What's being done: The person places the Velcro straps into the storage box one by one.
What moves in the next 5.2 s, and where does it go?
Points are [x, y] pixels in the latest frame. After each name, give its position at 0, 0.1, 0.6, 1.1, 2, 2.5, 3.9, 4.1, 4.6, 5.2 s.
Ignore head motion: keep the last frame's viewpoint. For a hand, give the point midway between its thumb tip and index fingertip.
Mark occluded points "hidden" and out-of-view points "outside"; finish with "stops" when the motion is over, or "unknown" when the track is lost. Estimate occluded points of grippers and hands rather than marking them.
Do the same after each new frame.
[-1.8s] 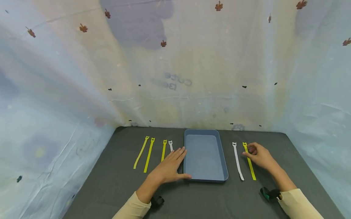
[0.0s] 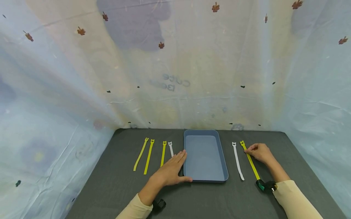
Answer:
yellow Velcro strap: [251, 161] [251, 160] [249, 157] [242, 151] [216, 149] [201, 154] [191, 157] stops
right hand: [246, 153] [247, 152] [244, 148] [236, 140] [214, 140] [200, 144] [189, 150] [188, 150] [188, 150] [192, 146]

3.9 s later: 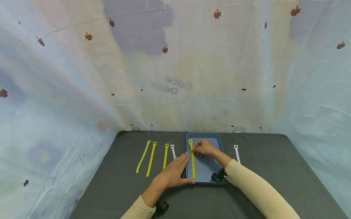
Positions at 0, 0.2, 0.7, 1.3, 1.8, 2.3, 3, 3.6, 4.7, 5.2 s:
right hand: [191, 151] [190, 151] [190, 152] [194, 148] [206, 145] [222, 147] [235, 151] [237, 155] [237, 155] [232, 149]

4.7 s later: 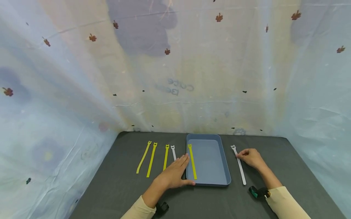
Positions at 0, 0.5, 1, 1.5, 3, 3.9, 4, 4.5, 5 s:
white Velcro strap: [240, 165] [236, 162] [231, 158] [218, 157] [202, 161] [198, 161] stops
right hand: [237, 157] [233, 150] [227, 146] [216, 146] [199, 151] [196, 152] stops

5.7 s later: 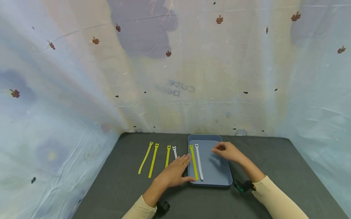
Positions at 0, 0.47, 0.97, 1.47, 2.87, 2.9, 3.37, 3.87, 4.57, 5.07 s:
yellow Velcro strap: [145, 158] [145, 158] [145, 158] [145, 158] [146, 159] [146, 159] [146, 159] [148, 155] [167, 149] [182, 150]
left hand: [191, 168] [177, 158] [161, 152] [151, 149] [145, 152] [145, 152] [145, 153] [148, 150] [166, 144] [180, 144]
right hand: [211, 152] [218, 153] [220, 161] [220, 167] [220, 172] stops

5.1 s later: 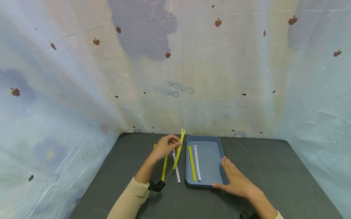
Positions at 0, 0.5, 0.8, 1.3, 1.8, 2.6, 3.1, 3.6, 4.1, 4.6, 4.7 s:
yellow Velcro strap: [179, 150] [193, 149] [201, 150] [210, 156] [205, 157] [203, 161] stops
left hand: [178, 144] [192, 143] [200, 145] [207, 148] [202, 151] [199, 156] [199, 157] [200, 153] [193, 150] [182, 151] [178, 150]

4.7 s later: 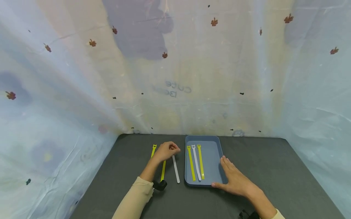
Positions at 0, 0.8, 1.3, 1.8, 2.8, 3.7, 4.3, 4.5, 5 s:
yellow Velcro strap: [152, 156] [152, 156] [151, 161] [151, 161] [151, 161] [152, 159] [158, 156] [162, 155] [172, 151]
left hand: [177, 150] [155, 151] [150, 153] [150, 156] [149, 157] [151, 156] [157, 151] [160, 151] [170, 146]

